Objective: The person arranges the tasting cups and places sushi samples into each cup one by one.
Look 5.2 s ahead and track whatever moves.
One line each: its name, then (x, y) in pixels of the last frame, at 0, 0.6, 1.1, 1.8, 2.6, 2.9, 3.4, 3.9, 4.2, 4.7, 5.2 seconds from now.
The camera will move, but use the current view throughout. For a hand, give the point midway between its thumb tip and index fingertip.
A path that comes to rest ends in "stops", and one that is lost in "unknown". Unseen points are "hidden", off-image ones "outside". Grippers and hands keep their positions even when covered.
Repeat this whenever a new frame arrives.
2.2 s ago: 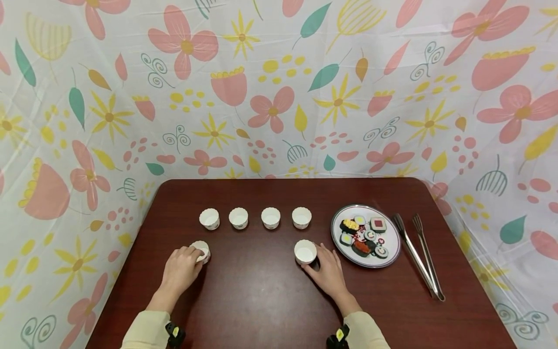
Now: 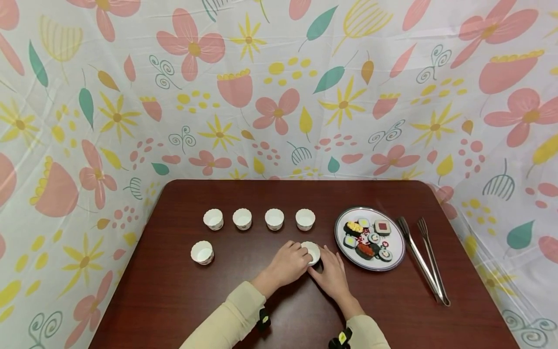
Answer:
white paper tasting cup: (310, 253) (310, 252) (311, 247) (284, 235) (251, 241) (245, 246) (240, 250) stops
left hand: (318, 261) (318, 261) (319, 257) (291, 244) (260, 248) (253, 254) (249, 258) (248, 259) (252, 255) (270, 249) (294, 250)

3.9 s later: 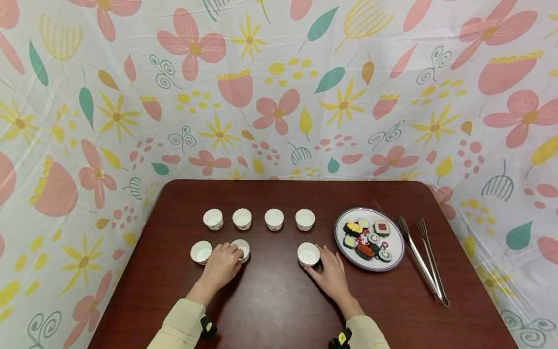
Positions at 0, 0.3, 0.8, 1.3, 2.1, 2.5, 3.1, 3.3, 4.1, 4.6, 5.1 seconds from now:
white paper tasting cup: (308, 254) (308, 254) (308, 254) (308, 254) (308, 254) (309, 254) (309, 253) (310, 252) (292, 240) (280, 247) (277, 251)
left hand: (248, 259) (252, 255) (270, 249) (294, 250) (319, 260) (318, 263) (318, 261) (319, 259) (300, 246) (288, 254) (286, 257)

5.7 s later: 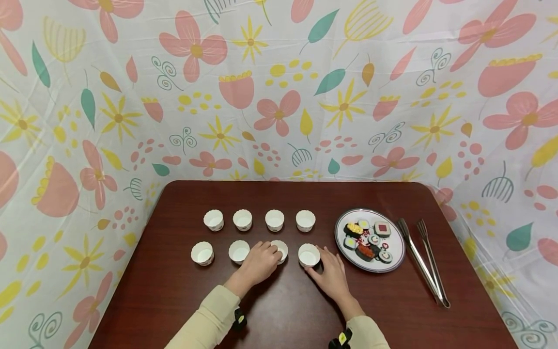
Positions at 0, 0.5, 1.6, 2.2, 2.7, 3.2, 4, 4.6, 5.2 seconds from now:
left hand: (285, 259) (285, 259) (271, 247) (246, 231) (237, 223) (230, 218) (224, 217) stops
right hand: (320, 258) (320, 257) (326, 258) (333, 256) (337, 256) (342, 255) (385, 252) (417, 260) (425, 264)

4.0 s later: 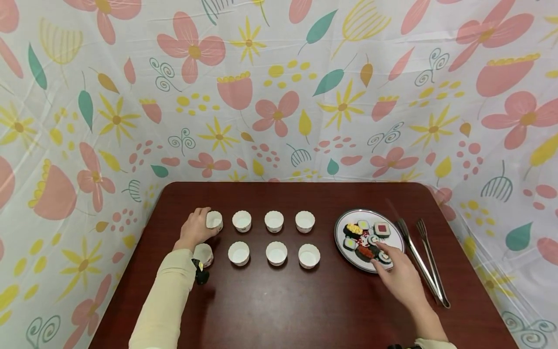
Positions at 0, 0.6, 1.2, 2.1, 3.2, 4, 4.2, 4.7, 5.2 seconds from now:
metal tongs: (425, 264) (425, 264) (425, 264) (425, 263) (426, 262) (432, 265) (434, 265) (438, 259) (427, 252)
right hand: (385, 253) (417, 260) (425, 265) (439, 267) (440, 270) (446, 270) (447, 270) (456, 268) (446, 263)

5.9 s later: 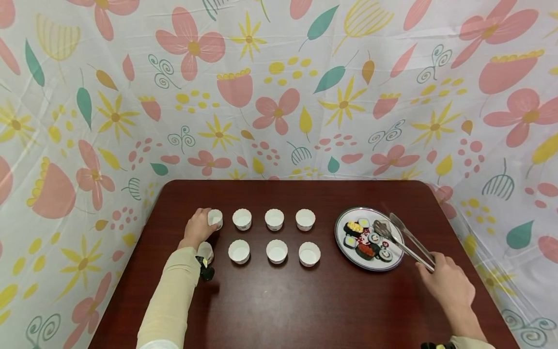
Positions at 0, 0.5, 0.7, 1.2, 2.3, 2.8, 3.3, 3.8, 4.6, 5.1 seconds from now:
metal tongs: (413, 249) (413, 248) (413, 248) (413, 249) (412, 247) (413, 244) (408, 238) (390, 225) (338, 209) (307, 205)
square sushi roll with red center: (382, 228) (382, 228) (382, 228) (382, 228) (382, 227) (382, 223) (376, 216) (359, 206) (308, 195) (279, 195)
right hand: (434, 260) (435, 259) (435, 259) (435, 260) (434, 259) (435, 256) (431, 249) (414, 237) (362, 219) (331, 213)

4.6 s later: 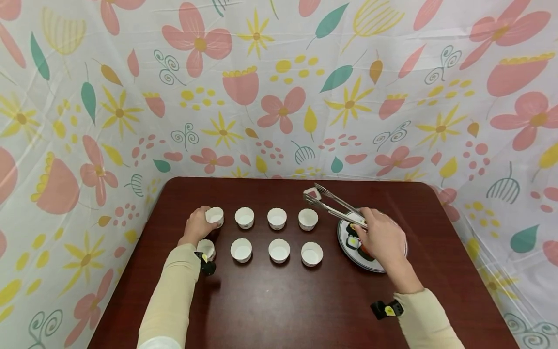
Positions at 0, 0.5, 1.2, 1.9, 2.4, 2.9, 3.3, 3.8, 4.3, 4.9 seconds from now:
metal tongs: (343, 209) (311, 205) (272, 205) (251, 206) (241, 209) (238, 212) (238, 214) (238, 214) (243, 210) (256, 208)
square sushi roll with red center: (312, 195) (282, 194) (244, 197) (225, 201) (216, 205) (214, 210) (213, 211) (214, 216) stops
right hand: (366, 220) (335, 213) (296, 210) (274, 211) (264, 213) (260, 217) (259, 218) (260, 219) (265, 216) (278, 214)

